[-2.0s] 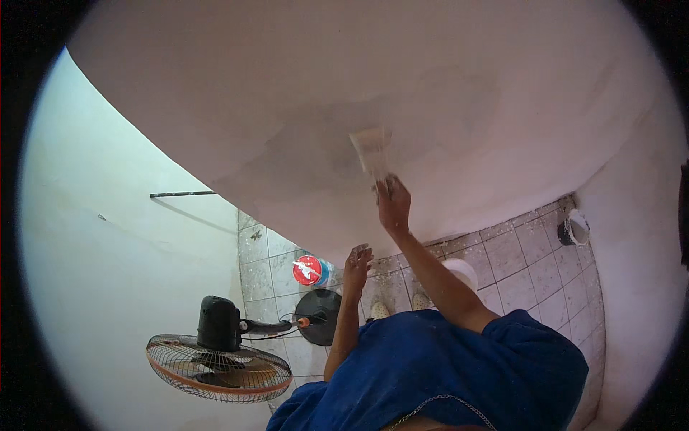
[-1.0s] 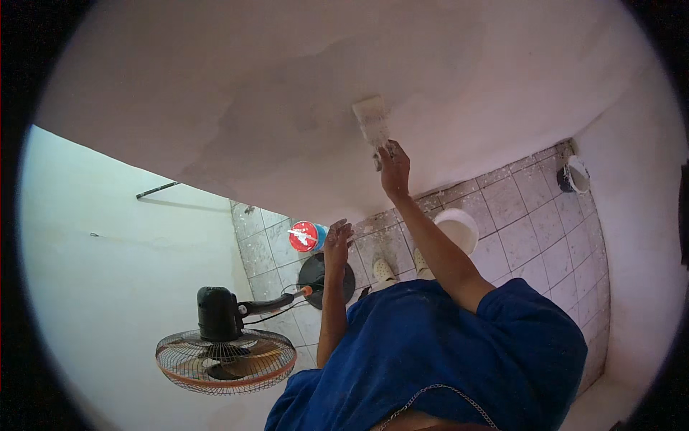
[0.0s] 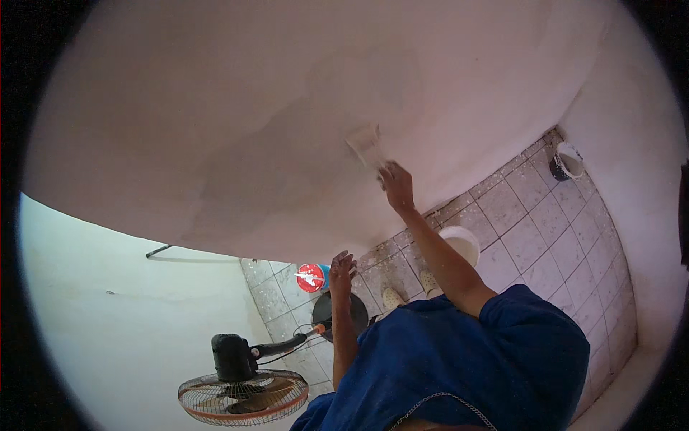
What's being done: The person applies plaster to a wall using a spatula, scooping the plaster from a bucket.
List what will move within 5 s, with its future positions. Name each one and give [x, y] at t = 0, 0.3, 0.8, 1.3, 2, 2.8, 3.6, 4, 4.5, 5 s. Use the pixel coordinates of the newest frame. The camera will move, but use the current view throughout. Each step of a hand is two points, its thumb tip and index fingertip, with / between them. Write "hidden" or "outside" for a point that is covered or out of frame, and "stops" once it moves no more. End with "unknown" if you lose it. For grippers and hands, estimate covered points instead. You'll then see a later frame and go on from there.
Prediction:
wide plaster-coated brush: [369, 151] [411, 188] [465, 271] [456, 263] [467, 272] [441, 157] [416, 149] [407, 162] [397, 165] [389, 156]
left hand: [347, 259]/[347, 251] [339, 260]/[340, 253] [398, 270]/[399, 269] [433, 270]/[427, 269] [442, 276]/[433, 270] [403, 201]/[403, 191] [385, 221]/[384, 211] [384, 221]/[381, 211] [382, 226]/[380, 216] [376, 229]/[375, 218]
right hand: [386, 172]/[384, 171] [419, 205]/[417, 205] [473, 279]/[475, 283] [457, 265]/[459, 266] [472, 277]/[474, 279] [454, 175]/[448, 174] [422, 164]/[417, 161] [416, 170]/[411, 171] [405, 175]/[400, 175] [398, 166]/[394, 166]

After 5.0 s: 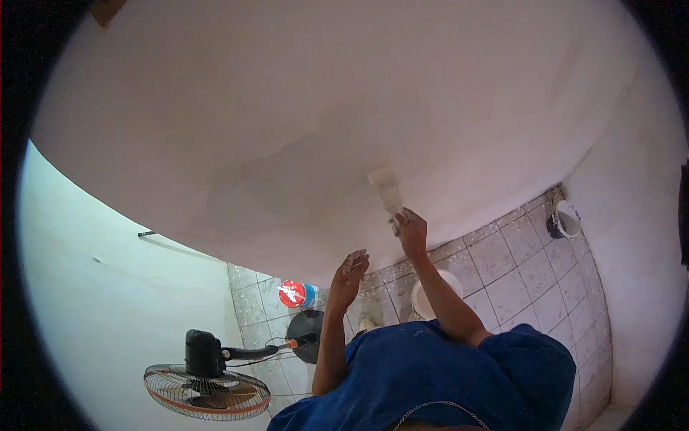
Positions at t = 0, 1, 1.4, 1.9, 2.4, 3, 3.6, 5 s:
wide plaster-coated brush: [389, 194] [368, 199] [367, 164] [425, 140] [409, 145] [343, 223] [330, 233] [280, 243]
left hand: [363, 263]/[364, 252] [352, 271]/[355, 260] [355, 272]/[358, 260] [364, 271]/[368, 259] [369, 274]/[371, 264] [326, 285]/[328, 274] [303, 295]/[307, 285] [290, 312]/[295, 303]
right hand: [396, 206]/[392, 205] [376, 210]/[371, 213] [379, 190]/[375, 191] [430, 169]/[425, 174] [416, 177]/[413, 182] [353, 240]/[351, 235] [333, 247]/[334, 240] [289, 259]/[291, 252]

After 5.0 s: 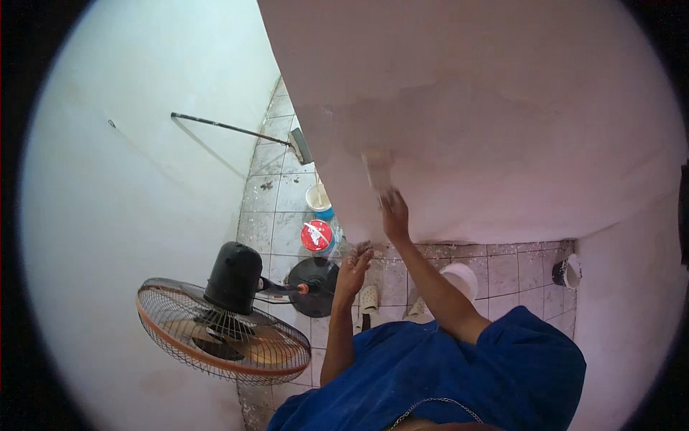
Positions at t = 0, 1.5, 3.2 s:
wide plaster-coated brush: [380, 177] [513, 421] [562, 336]
left hand: [369, 253]/[370, 245] [521, 361]/[520, 358] [495, 302]/[491, 302]
right hand: [386, 197]/[386, 191] [502, 426]/[502, 423] [555, 349]/[553, 347]

